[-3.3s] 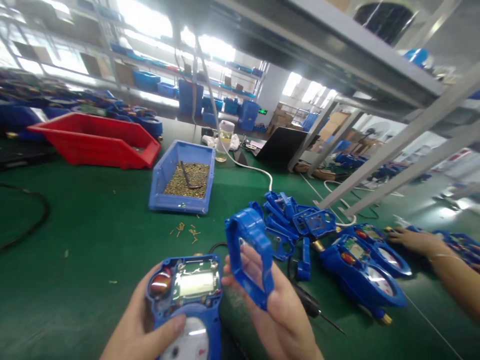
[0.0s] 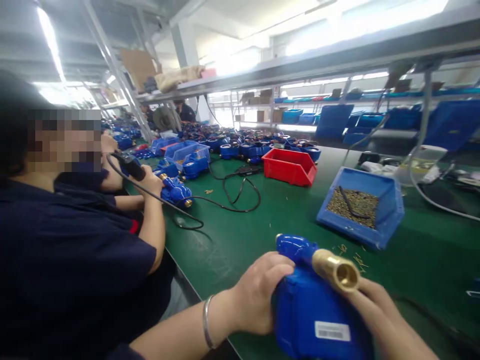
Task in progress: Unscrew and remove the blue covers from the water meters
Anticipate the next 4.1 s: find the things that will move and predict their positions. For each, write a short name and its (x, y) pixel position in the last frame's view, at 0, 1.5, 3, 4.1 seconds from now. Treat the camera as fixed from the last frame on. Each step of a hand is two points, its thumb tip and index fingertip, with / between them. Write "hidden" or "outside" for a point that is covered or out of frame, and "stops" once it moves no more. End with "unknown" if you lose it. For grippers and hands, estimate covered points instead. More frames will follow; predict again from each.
blue water meter with brass fittings: (319, 300) hidden (236, 220) (236, 220)

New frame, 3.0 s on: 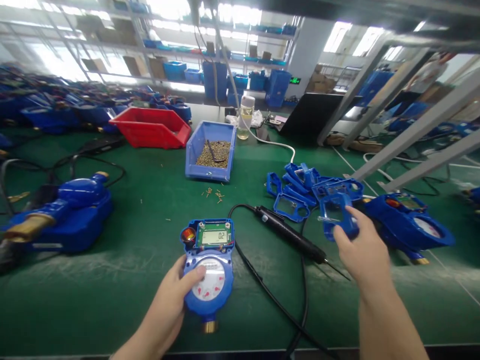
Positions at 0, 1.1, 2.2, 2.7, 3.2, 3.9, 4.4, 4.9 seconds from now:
blue water meter with brass fittings: (209, 268) (198, 261) (198, 261) (198, 261) (212, 267) (210, 266) (208, 263) (212, 266)
blue meter cover with window: (337, 216) (264, 284) (256, 300) (220, 326) (204, 229) (207, 233) (205, 232) (209, 234)
left hand: (211, 262)/(204, 252) (256, 237)/(248, 249) (262, 291)/(236, 260) (222, 278)/(231, 315) (199, 252)/(186, 225) (201, 253)/(195, 227) (202, 234)/(198, 224) (204, 234)/(200, 224)
right hand: (332, 225)/(340, 208) (261, 310)/(248, 299) (248, 330)/(227, 345) (215, 342)/(218, 293) (214, 240)/(206, 207) (217, 248)/(207, 215) (202, 254)/(207, 217) (221, 210)/(213, 225)

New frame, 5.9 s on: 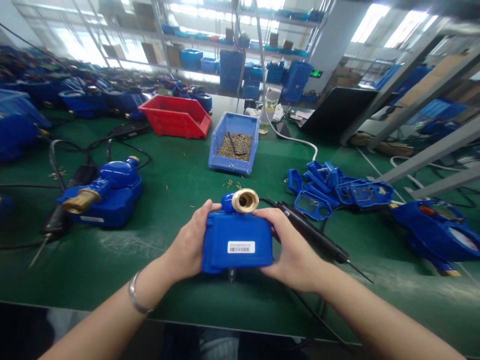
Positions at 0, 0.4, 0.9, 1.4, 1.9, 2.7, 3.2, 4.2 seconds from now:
blue water meter with brass fittings: (238, 236) (235, 251) (244, 249) (240, 251) (225, 242) (214, 228) stops
small brass screws: hidden hidden hidden hidden hidden (238, 186) (232, 222) (242, 243)
right hand: (256, 258)/(253, 214) (256, 281)/(249, 268) (269, 260)/(251, 252) (238, 252)/(239, 251) (235, 220)/(225, 212) (242, 196)/(241, 197) (233, 223)/(234, 223) (240, 240)/(245, 243)

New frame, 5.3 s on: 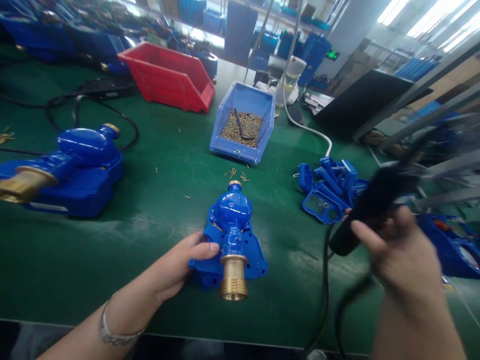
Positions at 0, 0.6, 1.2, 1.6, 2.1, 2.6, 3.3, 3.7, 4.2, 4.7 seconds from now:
blue water meter with brass fittings: (232, 240) (250, 253) (251, 252) (251, 244) (252, 247) (257, 263) (259, 257) (257, 259) (245, 256) (245, 256)
black electric screwdriver: (373, 208) (393, 200) (370, 188) (347, 186) (346, 195) (454, 309) (375, 270) (367, 279) (374, 294) (381, 282)
left hand: (224, 246)/(232, 242) (240, 256)/(244, 248) (240, 256)/(239, 247) (242, 255)/(241, 244) (242, 257)/(240, 244) (244, 260)/(245, 250) (247, 263)/(243, 245) (239, 248)/(242, 252) (188, 205)/(193, 210) (204, 255)/(208, 256)
right hand: (351, 219)/(359, 191) outside/(371, 168) (392, 180)/(333, 173) (292, 203)/(308, 186) (296, 206)/(311, 190) outside (344, 263)/(360, 240) (344, 269)/(360, 237) (336, 290)/(353, 246) (319, 305)/(311, 257)

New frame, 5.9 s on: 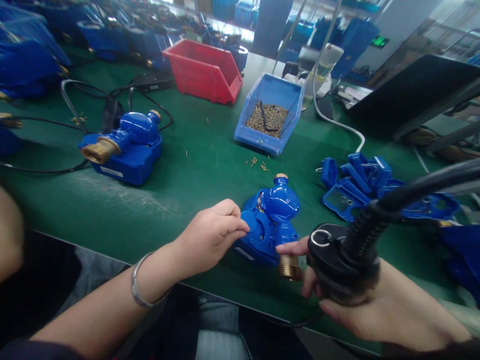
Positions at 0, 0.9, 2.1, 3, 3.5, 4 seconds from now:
blue water meter with brass fittings: (271, 226) (269, 225) (261, 212) (273, 224) stops
black electric screwdriver: (343, 262) (362, 215) (317, 201) (363, 207) (378, 201) (387, 197)
left hand: (243, 226)/(249, 233) (255, 215)/(249, 213) (252, 205)/(247, 213) (260, 209)/(267, 216) (255, 212)/(254, 220) (259, 216)/(257, 203)

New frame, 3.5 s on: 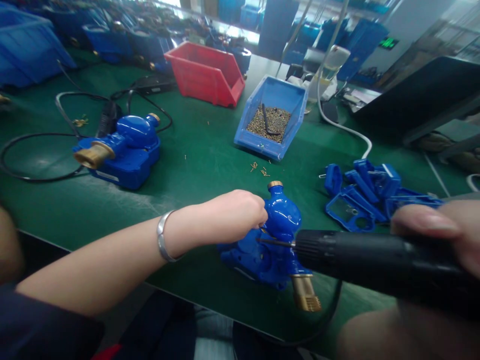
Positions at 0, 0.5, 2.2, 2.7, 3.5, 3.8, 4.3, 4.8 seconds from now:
blue water meter with brass fittings: (270, 244) (269, 243) (293, 258) (265, 250) (277, 280) (332, 318) (332, 312) (312, 296)
black electric screwdriver: (386, 239) (398, 226) hidden (350, 236) (352, 257) stops
left hand: (251, 222)/(250, 231) (255, 227)/(254, 213) (275, 255)/(253, 232) (244, 260)/(226, 238) (309, 269)/(310, 254) (280, 274)/(278, 239) (276, 287)/(277, 249) (320, 317)/(308, 267)

